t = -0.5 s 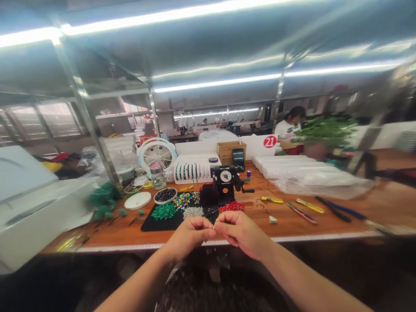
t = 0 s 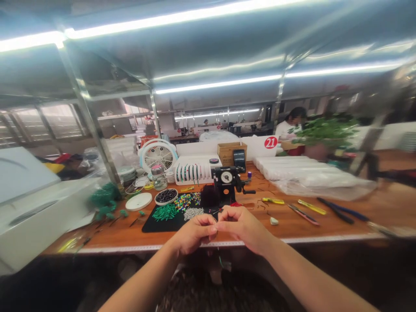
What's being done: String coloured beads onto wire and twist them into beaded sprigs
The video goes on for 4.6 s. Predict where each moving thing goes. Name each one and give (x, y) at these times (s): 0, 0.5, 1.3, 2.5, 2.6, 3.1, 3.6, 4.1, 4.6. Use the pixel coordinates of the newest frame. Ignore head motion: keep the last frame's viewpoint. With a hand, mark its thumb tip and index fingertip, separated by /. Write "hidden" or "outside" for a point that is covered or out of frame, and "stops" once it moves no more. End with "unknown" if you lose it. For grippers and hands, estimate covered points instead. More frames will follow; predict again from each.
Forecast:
beaded wire sprig: (217, 234) (219, 232) (216, 232) (218, 248) (216, 238) (215, 230) (217, 232) (217, 238) (217, 242)
left hand: (217, 230)/(213, 231) (220, 229)/(215, 230) (223, 242)/(220, 242) (226, 254)/(223, 256) (218, 241)/(214, 245) (216, 230)/(214, 234) (215, 231)/(216, 239) (218, 244)/(216, 246) (218, 240)/(217, 253)
right hand: (215, 225)/(223, 228) (219, 227)/(226, 228) (220, 230)/(219, 232) (220, 237)/(218, 241) (220, 233)/(216, 240) (215, 231)/(217, 242) (218, 235)/(217, 247) (224, 241)/(219, 245) (225, 247)/(219, 253)

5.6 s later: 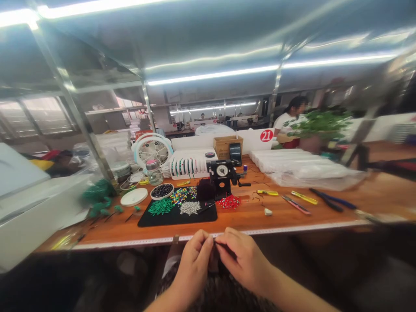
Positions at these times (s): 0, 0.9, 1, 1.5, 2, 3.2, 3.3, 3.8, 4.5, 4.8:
right hand: (222, 246)/(216, 248) (222, 247)/(219, 256) (222, 246)/(220, 258) (222, 245)/(220, 250) (222, 245)/(218, 248) (222, 242)/(223, 253) (221, 241)/(222, 253) (221, 241)/(221, 251) (223, 241)/(224, 253) (222, 242)/(224, 254)

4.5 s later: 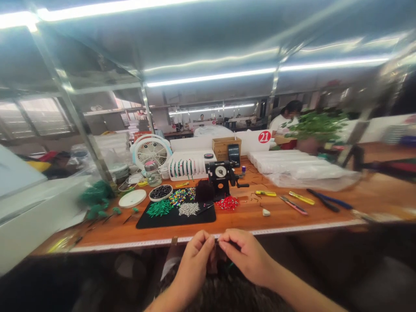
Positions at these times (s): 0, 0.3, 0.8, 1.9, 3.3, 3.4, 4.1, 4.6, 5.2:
right hand: (221, 242)/(223, 254) (221, 243)/(222, 255) (222, 241)/(221, 247) (221, 242)/(221, 253) (222, 240)/(223, 248) (224, 238)/(224, 246) (225, 238)/(225, 246) (223, 239)/(223, 245) (225, 239)/(226, 248)

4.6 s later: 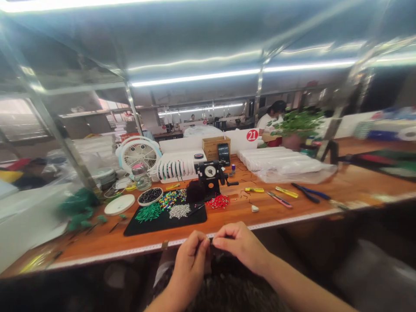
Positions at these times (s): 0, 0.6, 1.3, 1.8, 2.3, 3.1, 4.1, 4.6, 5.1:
beaded wire sprig: (211, 240) (211, 243) (212, 247) (212, 249) (214, 255) (211, 258) (211, 262) (219, 258) (225, 256)
left hand: (208, 240)/(206, 254) (207, 238)/(204, 253) (204, 236)/(201, 251) (214, 250)/(209, 265) (215, 254)/(210, 269) (210, 251)/(206, 271) (209, 253)/(203, 270) (220, 252)/(212, 268) (202, 219)/(201, 222)
right hand: (213, 241)/(213, 246) (214, 240)/(216, 249) (227, 225)/(221, 222) (215, 252)/(218, 262) (218, 258)/(221, 268) (214, 261)/(216, 265) (215, 259)/(221, 267) (220, 263)/(220, 262) (224, 249)/(226, 260)

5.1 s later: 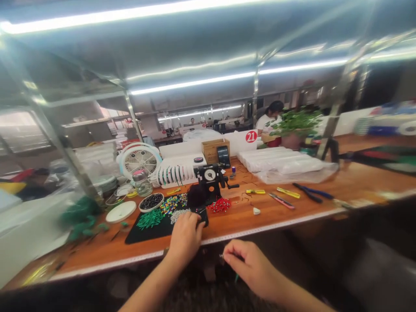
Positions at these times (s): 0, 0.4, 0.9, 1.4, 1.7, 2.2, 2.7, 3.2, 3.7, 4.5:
beaded wire sprig: (228, 263) (233, 256) (226, 249) (221, 252) (217, 261) (216, 266) (204, 246) (202, 249) (199, 255) (200, 254)
blue-handled pliers: (315, 193) (315, 193) (315, 193) (315, 193) (315, 193) (315, 193) (315, 193) (314, 187) (221, 270) (213, 270)
thin metal needle: (201, 211) (200, 209) (220, 251) (219, 250) (215, 254) (210, 252) (212, 236) (198, 242) (186, 247) (185, 248)
left hand: (203, 225)/(203, 228) (198, 212)/(200, 215) (220, 261)/(221, 244) (219, 259)/(220, 246) (219, 260)/(218, 261) (215, 258)/(212, 274) (207, 247)/(207, 249) (202, 246)/(203, 249) (201, 249)/(204, 252) (200, 248)/(204, 253)
right hand: (226, 256)/(229, 267) (230, 243)/(233, 253) (228, 246)/(227, 255) (228, 254)/(223, 262) (222, 267)/(220, 276) (223, 278)/(222, 269) (280, 195)/(283, 193) (305, 189)/(312, 192) (228, 280)/(230, 296) (223, 277)/(214, 289)

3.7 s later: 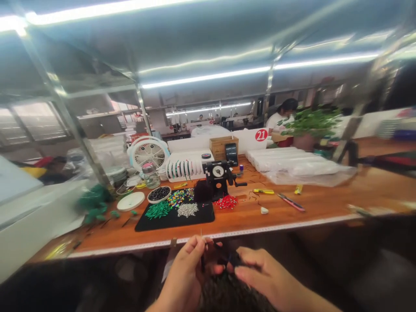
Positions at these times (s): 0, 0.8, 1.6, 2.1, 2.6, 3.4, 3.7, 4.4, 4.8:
beaded wire sprig: (207, 244) (207, 244) (207, 257) (208, 258) (210, 261) (212, 256) (211, 258) (211, 261) (214, 257)
blue-handled pliers: (233, 259) (226, 258) (235, 271) (232, 265) (232, 270) (238, 267) (237, 272) (240, 277) (243, 275)
thin metal needle: (201, 234) (201, 235) (207, 244) (206, 245) (204, 244) (209, 243) (210, 245) (208, 245) (211, 242)
left hand: (209, 239)/(212, 243) (207, 239)/(211, 243) (208, 246)/(202, 265) (210, 246)/(201, 263) (206, 248)/(202, 263) (211, 247)/(209, 262) (213, 248)/(210, 260) (210, 252)/(206, 265) (214, 251)/(209, 261)
right hand: (235, 270)/(236, 285) (230, 267)/(221, 277) (243, 284)/(248, 294) (240, 278)/(235, 283) (238, 279)/(244, 296) (238, 277)/(244, 294) (238, 284)/(252, 299) (241, 287)/(260, 302) (243, 286)/(259, 302)

